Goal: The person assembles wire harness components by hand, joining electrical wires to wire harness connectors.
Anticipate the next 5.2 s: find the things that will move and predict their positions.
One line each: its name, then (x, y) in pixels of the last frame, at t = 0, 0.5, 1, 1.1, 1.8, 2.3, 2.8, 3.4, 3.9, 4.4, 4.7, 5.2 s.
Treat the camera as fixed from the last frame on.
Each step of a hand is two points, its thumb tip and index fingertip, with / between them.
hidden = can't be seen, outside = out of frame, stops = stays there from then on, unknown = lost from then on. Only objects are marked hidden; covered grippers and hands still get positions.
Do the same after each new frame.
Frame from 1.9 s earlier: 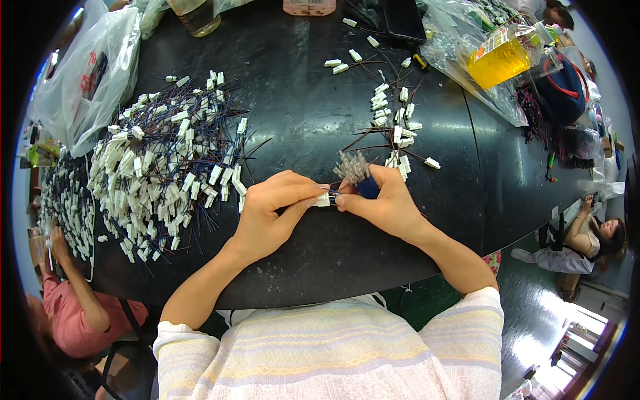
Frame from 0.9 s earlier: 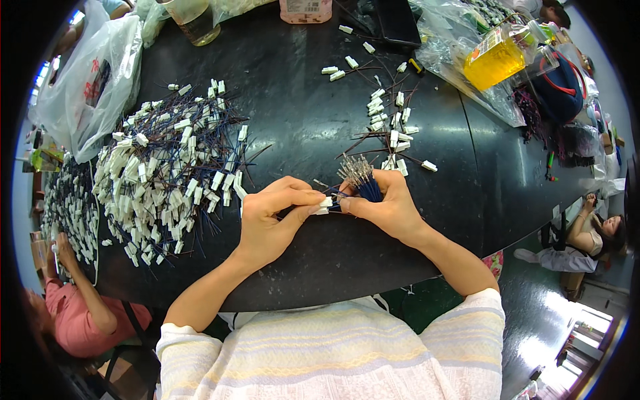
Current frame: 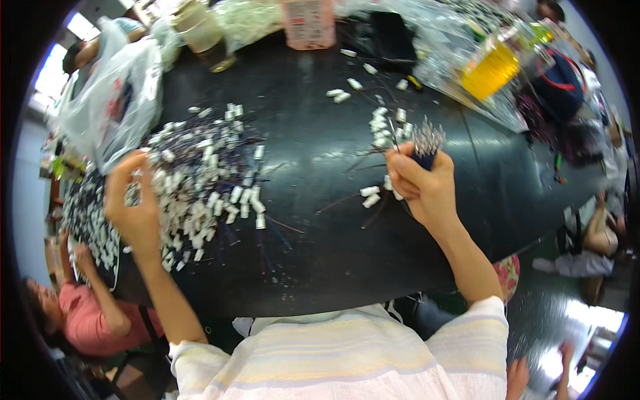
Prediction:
bundle of blue wires with metal terminals: (426, 148) (407, 160) (362, 184) (352, 190) (346, 190) (348, 196) (347, 197) (458, 101) (395, 93) (349, 57) (439, 120) (423, 79)
white connector with wire: (370, 191) (332, 197) (294, 202) (293, 203) (299, 206) (311, 215) (310, 216) hidden hidden hidden hidden hidden
left hand: (147, 164)/(149, 155) (361, 196)/(368, 187) (296, 188)/(301, 192) (295, 189)/(299, 193) (300, 206)/(304, 198) (308, 217)/(312, 215) (306, 218)/(311, 214) (258, 189)/(252, 165) (396, 233)/(417, 214) (355, 223)/(363, 186) (337, 238)/(341, 188) (289, 181)/(291, 148)
right hand: (394, 159)/(389, 156) (386, 169)/(377, 161) (343, 203)/(344, 201) (336, 207)/(338, 206) (327, 208)/(330, 208) (325, 215)/(329, 214) (324, 215)/(329, 214) (444, 100)/(445, 98) (401, 101)/(394, 87) (364, 64)/(362, 62) (415, 116)/(412, 111) (408, 72)/(400, 75)

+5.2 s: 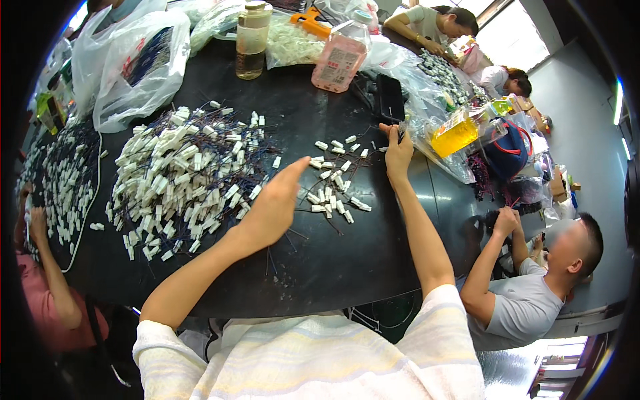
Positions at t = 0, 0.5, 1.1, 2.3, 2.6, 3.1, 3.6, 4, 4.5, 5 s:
bundle of blue wires with metal terminals: (401, 132) (379, 169) (353, 203) (345, 216) (342, 218) (343, 213) (345, 200) (342, 207) (336, 214) (336, 210)
white connector with wire: hidden hidden (319, 203) (306, 216) (306, 213) (306, 213) hidden hidden hidden hidden
white connector with wire: hidden hidden hidden (312, 186) (312, 186) (312, 186) (312, 186) (303, 194) (305, 209) (307, 218)
left hand: (296, 190)/(304, 163) (276, 190)/(285, 182) (311, 215)/(320, 204) (303, 210)/(301, 219) (302, 207)/(301, 214) (303, 206)/(302, 212) (233, 147)/(249, 127) (295, 201)/(299, 194) (298, 209)/(306, 210) (303, 220)/(307, 219)
right hand: (392, 125)/(384, 126) (362, 166)/(354, 171) (332, 209)/(330, 208) (323, 222)/(323, 221) (320, 222)/(319, 220) (319, 218)/(319, 218) (336, 205)/(331, 203) (327, 212)/(324, 209) (318, 223)/(319, 223) (321, 222)/(321, 221)

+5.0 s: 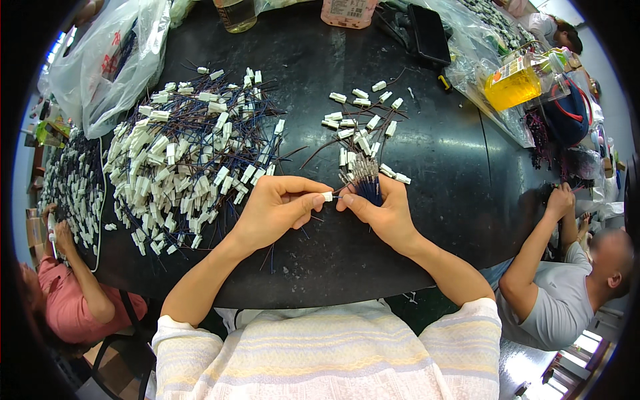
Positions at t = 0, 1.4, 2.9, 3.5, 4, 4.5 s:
white connector with wire: (326, 196) (320, 208) (321, 211) (319, 210) (325, 212) (321, 204)
white connector with wire: hidden (312, 181) (316, 202) (313, 201) (315, 205) (315, 197)
white connector with wire: hidden (336, 139) (293, 158) (310, 176) (324, 192) (322, 180)
left hand: (321, 198)/(329, 194) (306, 186)/(308, 177) (295, 147)/(293, 147) (304, 158)/(299, 170) (319, 178)/(309, 188) (325, 119)/(324, 111)

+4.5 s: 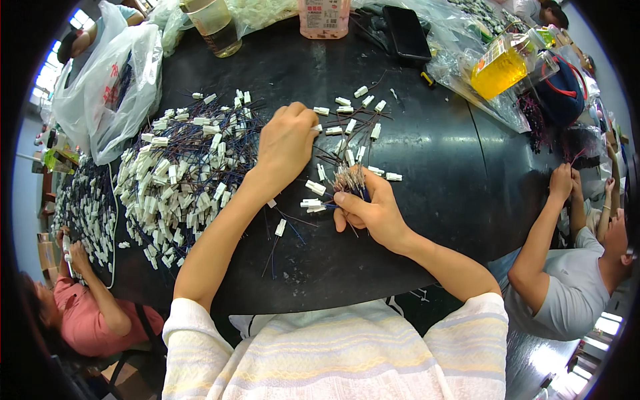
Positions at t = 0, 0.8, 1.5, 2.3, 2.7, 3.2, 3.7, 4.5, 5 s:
white connector with wire: (317, 128) (317, 198) (309, 197) hidden hidden hidden hidden hidden hidden
white connector with wire: (321, 110) (321, 110) (322, 111) (312, 193) (320, 195) (323, 198) hidden hidden hidden
white connector with wire: hidden hidden hidden (311, 145) (311, 145) (311, 145) (300, 160) (318, 187) (323, 192)
left hand: (317, 129)/(315, 122) (306, 201)/(310, 193) (323, 112)/(324, 105) (306, 199)/(308, 188) (313, 200)/(316, 190) (305, 169)/(309, 155) (305, 150)/(298, 152) (319, 174)/(310, 179) (323, 181)/(316, 184)

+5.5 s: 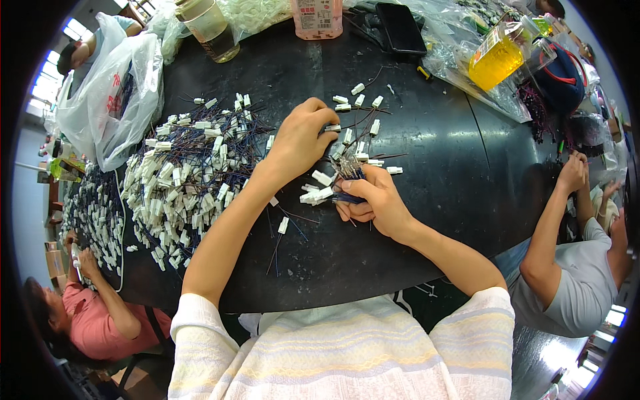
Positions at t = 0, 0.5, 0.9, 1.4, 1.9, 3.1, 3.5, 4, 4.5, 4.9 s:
bundle of blue wires with metal terminals: (351, 174) (350, 178) (345, 181) (351, 181) (354, 181) (361, 175) (357, 186) stops
white connector with wire: (322, 178) (317, 192) (313, 198) (315, 197) hidden hidden hidden hidden hidden hidden
white connector with wire: (332, 128) (307, 167) (312, 173) (313, 187) hidden hidden hidden hidden hidden hidden
white connector with wire: hidden hidden hidden hidden hidden (314, 183) (316, 195) (314, 197) (316, 199) (320, 203)
left hand: (334, 130)/(334, 118) (304, 169)/(309, 160) (307, 174)/(312, 167) (308, 189)/(315, 180) (321, 192)/(323, 178) (320, 190)/(315, 183) (317, 199)/(316, 190) (311, 201)/(310, 189) (315, 206)/(314, 192) (318, 210)/(317, 198)
right hand: (345, 183)/(344, 189) (338, 191)/(335, 193) (334, 195)/(334, 199) (335, 192)/(337, 193) (334, 191)/(336, 192) (350, 184)/(349, 188) (341, 199)/(343, 200) stops

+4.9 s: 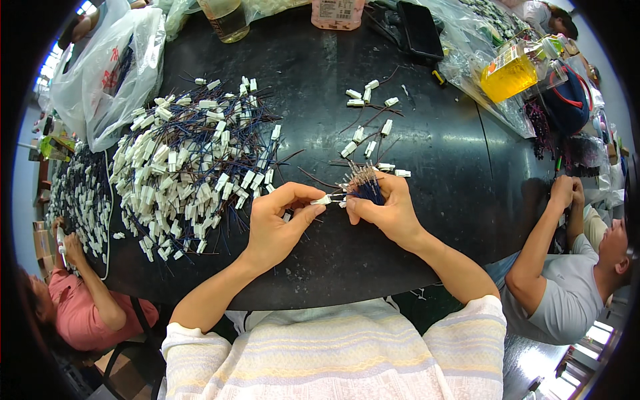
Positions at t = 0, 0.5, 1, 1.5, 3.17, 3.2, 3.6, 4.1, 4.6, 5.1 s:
bundle of blue wires with metal terminals: (364, 185) (360, 191) (367, 184) (367, 183) (358, 184) (358, 184) (361, 179) (392, 161) (391, 160) (377, 169)
white connector with wire: (322, 201) (332, 204) (334, 208) (332, 203) hidden hidden hidden hidden hidden hidden
white connector with wire: hidden hidden (328, 185) (322, 189) (329, 194) (329, 194) (329, 188) (362, 160) (362, 161) (344, 175)
white connector with wire: (348, 149) (348, 149) (348, 149) (348, 149) (348, 149) (348, 149) (348, 149) (348, 149) (333, 162) (332, 182)
left hand: (319, 208)/(319, 196) (325, 208)/(329, 196) (323, 194)/(321, 185) (313, 194)/(318, 186) (321, 198)/(323, 186) (322, 198)/(324, 187) (326, 190)/(330, 173) (329, 168)/(334, 158) (330, 164)/(330, 158) (327, 185)/(329, 175)
right hand: (348, 200)/(349, 198) (344, 205)/(347, 205) (359, 197)/(351, 190) (350, 195)/(355, 193) (343, 196)/(344, 194) (343, 196)/(344, 194) (344, 192)/(345, 191) (377, 169)/(375, 171) (374, 168)/(370, 171) (358, 179)/(358, 181)

